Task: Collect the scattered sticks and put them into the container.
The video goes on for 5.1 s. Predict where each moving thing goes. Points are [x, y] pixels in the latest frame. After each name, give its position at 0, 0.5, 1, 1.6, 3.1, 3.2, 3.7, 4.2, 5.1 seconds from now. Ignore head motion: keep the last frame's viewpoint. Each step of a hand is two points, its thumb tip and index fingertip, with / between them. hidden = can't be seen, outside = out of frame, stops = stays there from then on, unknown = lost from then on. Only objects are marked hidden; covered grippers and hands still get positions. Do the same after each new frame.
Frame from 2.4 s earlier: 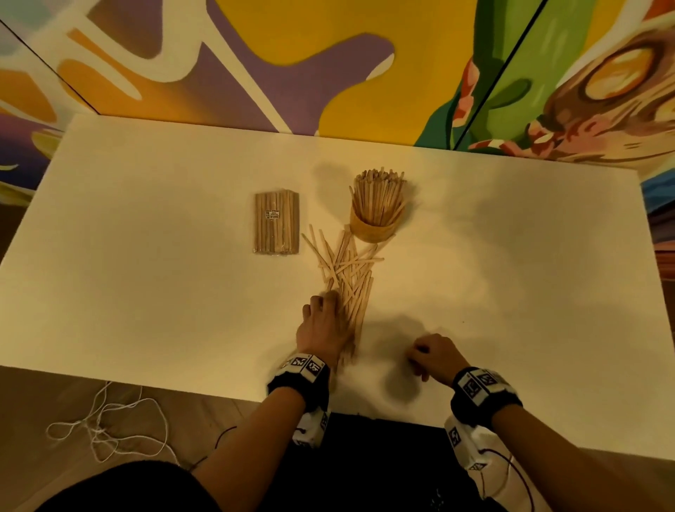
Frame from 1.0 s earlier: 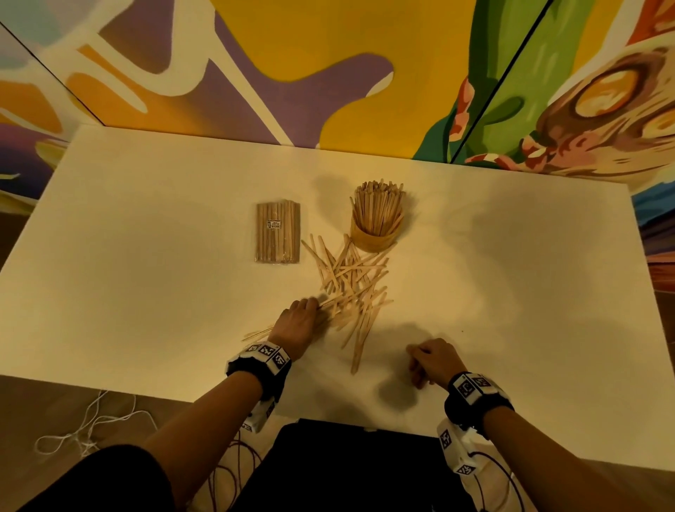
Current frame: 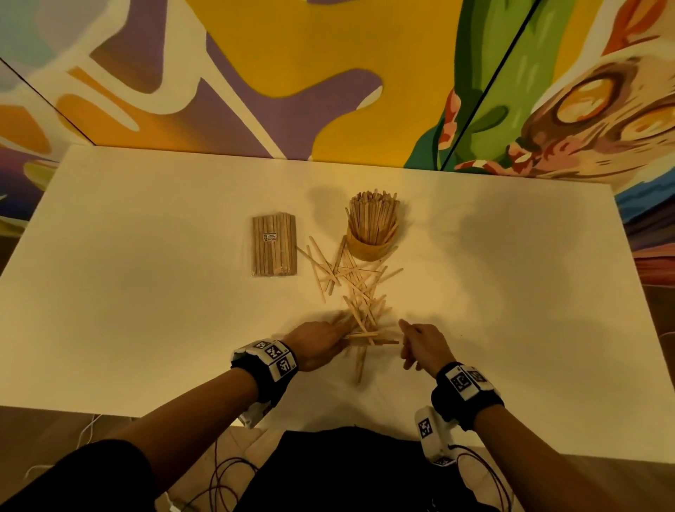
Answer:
bunch of wooden sticks: [346, 337] [374, 337] [365, 329] [354, 278] [365, 297] [372, 304] [370, 312] [365, 311] [345, 302]
left hand: [347, 341]/[351, 324] [380, 338]/[368, 341] [373, 328]/[367, 324] [360, 281]/[356, 293] [375, 313]/[358, 327] [385, 325]/[363, 338] [387, 328]/[368, 341] [383, 331]/[375, 316] [344, 294]/[352, 291]
right hand: [401, 322]/[401, 349] [395, 319]/[390, 336] [386, 319]/[385, 328] [413, 285]/[385, 302] [405, 239]/[387, 251] [390, 246]/[373, 269] [367, 273]/[362, 301] [361, 308]/[366, 308] [356, 290]/[357, 285]

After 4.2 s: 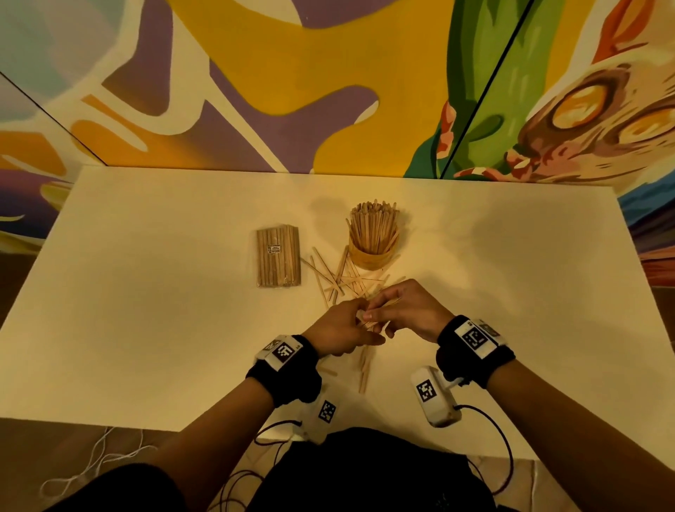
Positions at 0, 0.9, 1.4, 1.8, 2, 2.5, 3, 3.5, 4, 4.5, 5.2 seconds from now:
bunch of wooden sticks: [367, 320] [347, 311] [339, 305] [342, 299] [350, 295] [367, 270] [393, 233] [369, 242] hidden hidden hidden
bunch of wooden sticks: hidden hidden hidden hidden hidden [355, 329] [355, 329] [355, 329] [355, 329] [342, 339] [367, 338]
left hand: [385, 339]/[377, 325] [345, 304]/[353, 300] [347, 316]/[346, 295] [342, 301]/[344, 292] [345, 297]/[347, 289] [353, 268]/[355, 263] [326, 287]/[332, 297] [310, 315]/[318, 326] [309, 369]/[308, 340] [317, 361]/[317, 350] [382, 362]/[343, 337]
right hand: [362, 316]/[368, 317] [357, 299]/[358, 294] [357, 297]/[355, 293] [358, 296]/[353, 290] [360, 290]/[354, 286] [379, 257]/[379, 257] [397, 222]/[400, 222] [371, 249]/[373, 247] [427, 283]/[433, 282] [459, 412]/[447, 354] [436, 400]/[442, 358]

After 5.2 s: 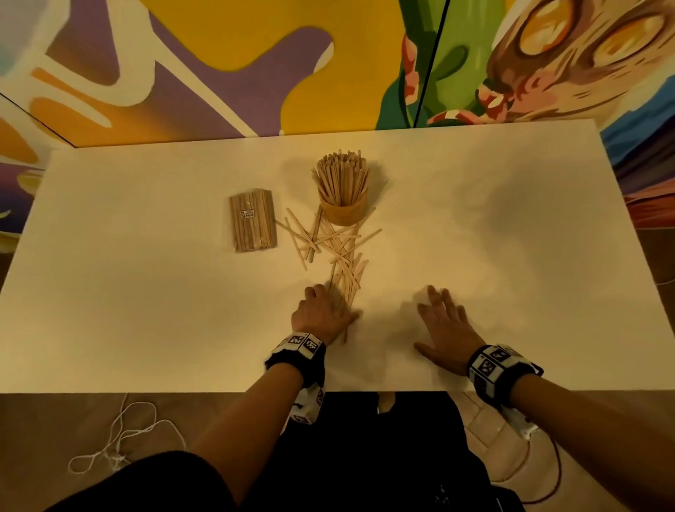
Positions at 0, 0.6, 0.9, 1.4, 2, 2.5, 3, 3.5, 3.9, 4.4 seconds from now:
bunch of wooden sticks: [344, 290] [352, 302] [342, 299] [357, 269] [339, 242] [305, 219] [280, 216] [320, 239] [293, 241] [310, 223]
left hand: [359, 311]/[322, 292] [340, 307]/[341, 292] [331, 304]/[345, 285] [348, 281]/[346, 281] [342, 245]/[347, 255] [308, 209]/[314, 221] [281, 204]/[286, 214] [327, 233]/[334, 250] [292, 226]/[304, 238] [313, 219]/[317, 224]
right hand: [414, 343]/[420, 304] [420, 337]/[420, 305] [415, 315]/[411, 295] [390, 239]/[386, 241] [366, 203]/[357, 221] [316, 273]/[320, 286] [334, 279]/[336, 287] [327, 260]/[331, 270] [336, 261]/[341, 286] [331, 258]/[320, 293]

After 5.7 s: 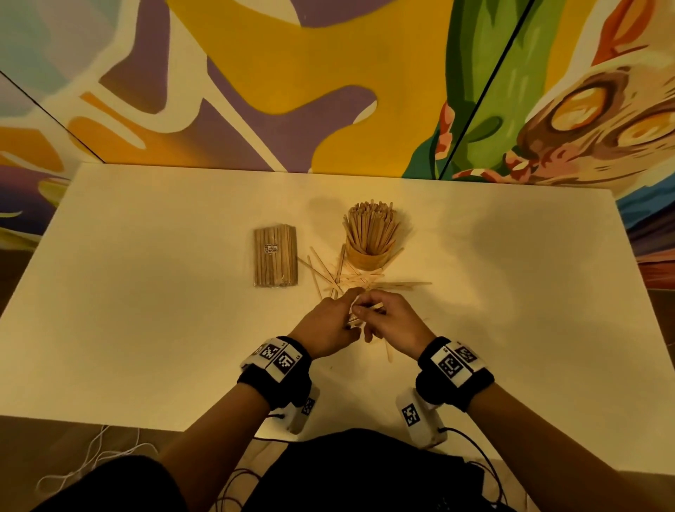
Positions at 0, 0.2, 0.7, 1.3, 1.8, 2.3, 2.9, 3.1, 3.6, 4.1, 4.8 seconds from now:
bunch of wooden sticks: [354, 314] [357, 316] [351, 309] [353, 293] [362, 276] [387, 239] [365, 239] hidden hidden hidden hidden
bunch of wooden sticks: [350, 278] [350, 278] [350, 278] [350, 278] [350, 278] [350, 278] [353, 246] [358, 254] [378, 272] [390, 313] [376, 343]
left hand: [362, 330]/[367, 295] [359, 328]/[361, 277] [337, 291]/[346, 302] [355, 301]/[354, 282] [341, 272]/[344, 269] [309, 272]/[330, 259] [318, 289]/[349, 265] [326, 281]/[357, 266] [344, 290]/[363, 273] [370, 324]/[367, 321] [323, 390]/[324, 354]
right hand: [354, 308]/[353, 314] [350, 316]/[349, 315] [371, 304]/[370, 298] [364, 294]/[363, 288] [372, 275]/[371, 270] [395, 234]/[393, 232] [367, 249]/[364, 232] [382, 237]/[382, 206] [412, 289]/[401, 261] [413, 329]/[401, 304] [445, 333]/[453, 313]

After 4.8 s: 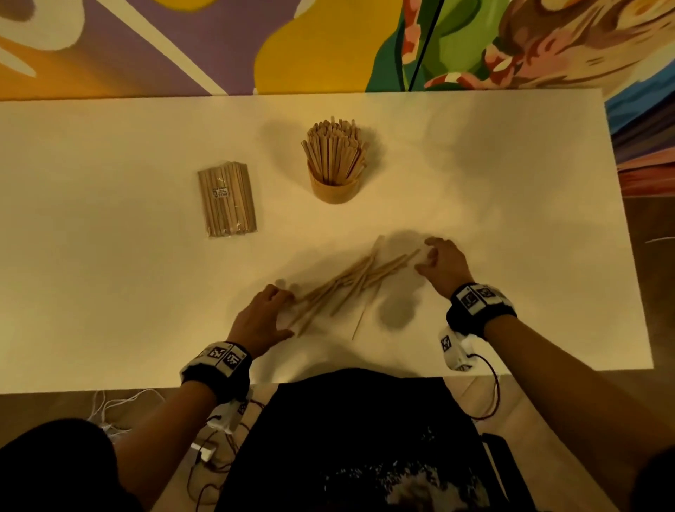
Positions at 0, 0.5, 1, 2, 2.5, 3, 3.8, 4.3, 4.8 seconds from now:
bunch of wooden sticks: [346, 283] [347, 285] [358, 280] [351, 298] [348, 299] [360, 301] [366, 306] [347, 260] [342, 257]
left hand: [295, 334]/[294, 300] [324, 306]/[320, 290] [358, 315]/[351, 271] [285, 320]/[294, 298] [317, 307]/[318, 308] [344, 331]/[348, 278] [341, 300]/[333, 305] [337, 266]/[336, 263] [331, 265]/[334, 272]
right hand: [417, 266]/[425, 244] [385, 272]/[383, 271] [383, 329]/[375, 327] [410, 304]/[402, 299] [392, 296]/[376, 271] [386, 315]/[376, 281] [379, 304]/[382, 292] [410, 288]/[408, 283] [383, 222]/[382, 207]

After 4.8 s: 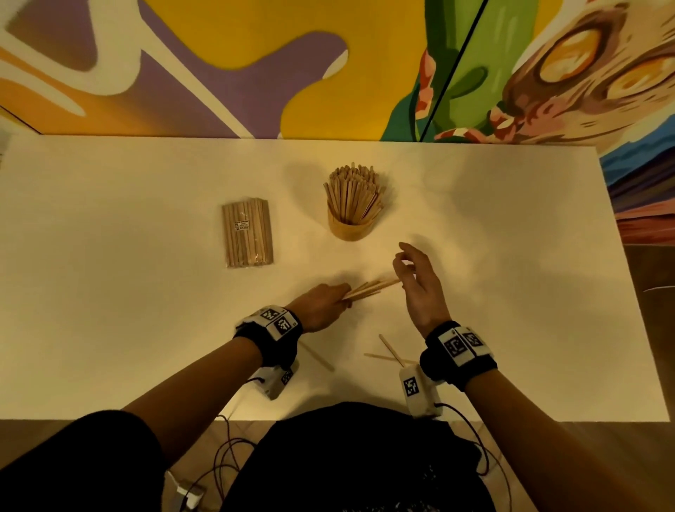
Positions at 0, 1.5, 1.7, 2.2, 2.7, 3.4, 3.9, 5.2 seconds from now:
bunch of wooden sticks: [356, 292] [346, 315] [343, 317] [332, 315] [336, 321] [304, 352] [309, 342] [307, 293]
pair of wooden sticks: [392, 355] [392, 355] [392, 355] [392, 355] [392, 355] [385, 357] [388, 358] [328, 298]
left hand: [346, 300]/[348, 306] [352, 323]/[360, 287] [348, 325]/[342, 316] [328, 291]/[343, 310] [337, 335]/[346, 335] [298, 361]/[309, 354] [306, 340]/[306, 337] [314, 286]/[322, 291]
right hand: [399, 261]/[397, 246] [354, 310]/[350, 307] [364, 313]/[361, 310] [344, 309]/[342, 308] [337, 308]/[340, 313] [390, 349]/[392, 349] [392, 352]/[389, 354] [329, 283]/[327, 288]

